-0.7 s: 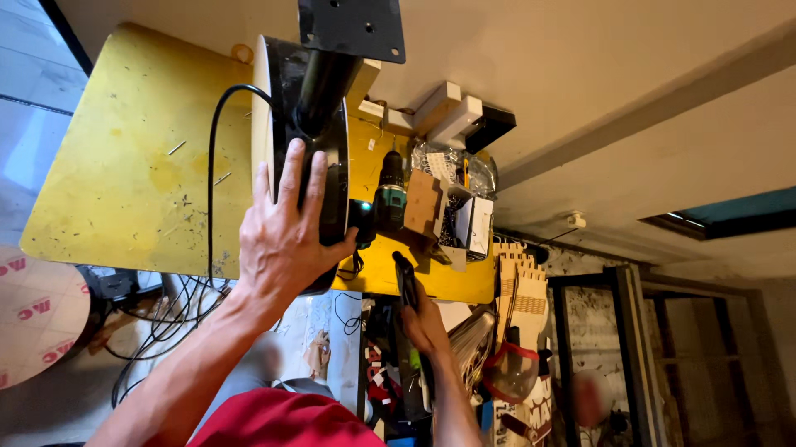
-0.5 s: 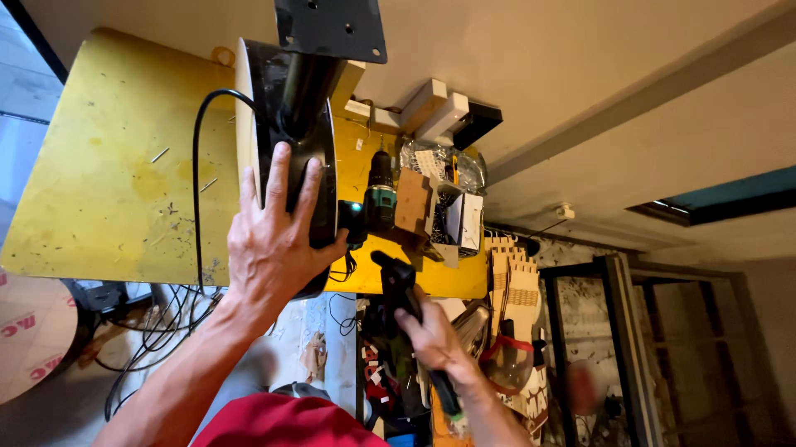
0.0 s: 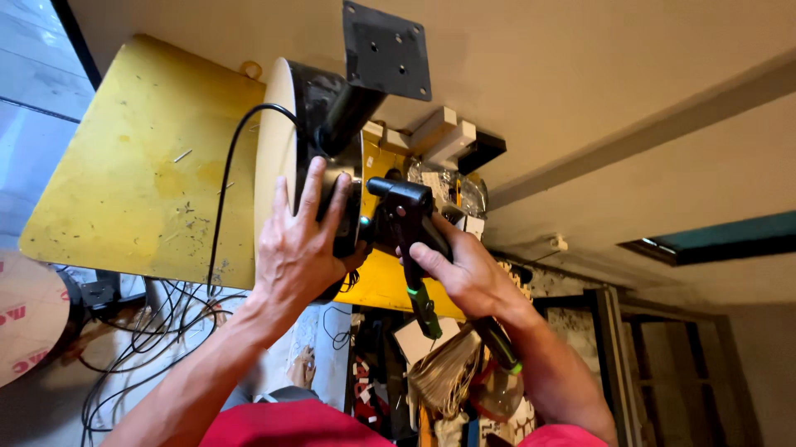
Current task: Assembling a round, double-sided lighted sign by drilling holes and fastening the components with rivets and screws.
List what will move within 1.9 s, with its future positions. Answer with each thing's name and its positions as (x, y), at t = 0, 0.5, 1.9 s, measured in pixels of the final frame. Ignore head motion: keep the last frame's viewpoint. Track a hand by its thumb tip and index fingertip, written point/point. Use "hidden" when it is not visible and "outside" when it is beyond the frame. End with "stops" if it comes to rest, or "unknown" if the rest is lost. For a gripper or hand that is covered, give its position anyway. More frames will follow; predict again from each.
round lighted sign with black mounting bracket: (311, 176) (306, 179) (289, 173)
left hand: (361, 239)/(347, 176) (359, 242)/(347, 180) (481, 348)/(436, 309)
right hand: (412, 250)/(407, 236) (400, 247)/(401, 235) (373, 238)/(403, 246)

